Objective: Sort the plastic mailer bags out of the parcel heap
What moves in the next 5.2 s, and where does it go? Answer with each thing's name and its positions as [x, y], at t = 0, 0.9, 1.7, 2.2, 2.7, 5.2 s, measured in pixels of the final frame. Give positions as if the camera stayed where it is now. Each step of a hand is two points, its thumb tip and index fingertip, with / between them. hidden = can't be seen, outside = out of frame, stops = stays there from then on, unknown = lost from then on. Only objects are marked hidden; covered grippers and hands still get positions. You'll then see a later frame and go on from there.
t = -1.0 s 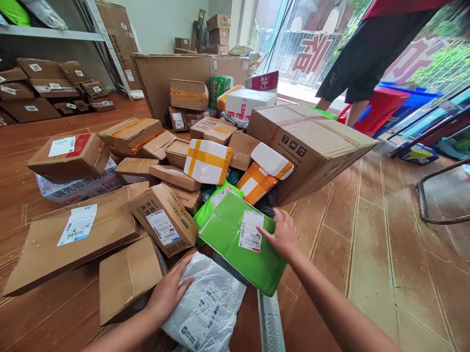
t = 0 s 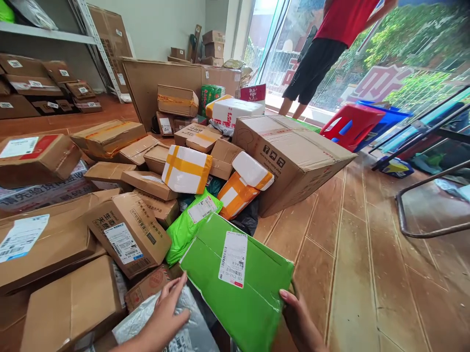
large white padded mailer: [173, 328] [173, 328] [173, 328] [173, 328] [173, 328] [179, 311]
green cardboard box: [236, 279] [288, 289] stops
light blue plastic mailer: hidden [199, 284] [165, 298] [167, 313] [148, 319] outside
small white mailer with red-marked label: hidden hidden [235, 244] [226, 273] [167, 282] outside
right hand: [281, 289]/[272, 274] [206, 251]/[206, 247] [227, 268]/[227, 255] [229, 287]/[224, 277] [177, 315]/[173, 292] outside

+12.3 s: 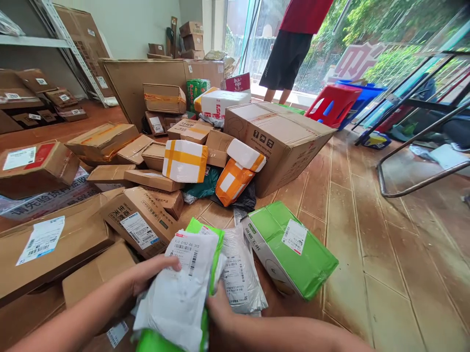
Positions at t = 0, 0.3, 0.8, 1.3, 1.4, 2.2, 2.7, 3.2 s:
large white padded mailer: [239, 276] hidden hidden hidden hidden [220, 292] [241, 320] [234, 334]
light blue plastic mailer: hidden hidden [246, 273] [216, 301] [215, 299] [225, 323] stops
small white mailer with red-marked label: [178, 288] [229, 286] [227, 271] [220, 252] [218, 251] [199, 327] [196, 330] hidden
bright green plastic mailer: [206, 269] [260, 289] [254, 280] [245, 288] [245, 287] [234, 305] [260, 292] [261, 286]
left hand: [183, 268]/[193, 264] [221, 275]/[231, 267] [217, 264]/[225, 262] [212, 246]/[222, 245] [210, 243]/[220, 244] [193, 324]/[195, 313] [190, 322]/[193, 309] unknown

